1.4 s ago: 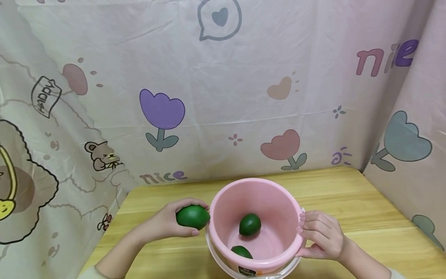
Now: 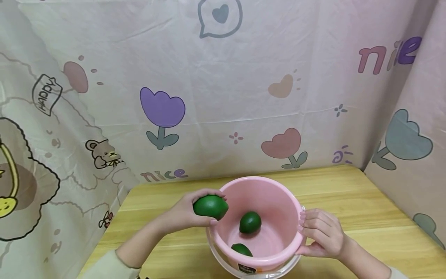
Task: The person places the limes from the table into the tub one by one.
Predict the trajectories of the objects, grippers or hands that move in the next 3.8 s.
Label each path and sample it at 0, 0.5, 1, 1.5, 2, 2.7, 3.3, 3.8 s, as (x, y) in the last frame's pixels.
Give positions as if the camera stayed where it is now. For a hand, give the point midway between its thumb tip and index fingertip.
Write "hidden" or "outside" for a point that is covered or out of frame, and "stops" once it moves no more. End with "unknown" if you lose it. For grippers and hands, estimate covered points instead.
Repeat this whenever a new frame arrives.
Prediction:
green lime: (210, 208) (219, 208) (231, 206) (236, 204) (264, 233) stops
left hand: (216, 210) (226, 211) (240, 212) (246, 210) (246, 205) (236, 201) (230, 207) (224, 205)

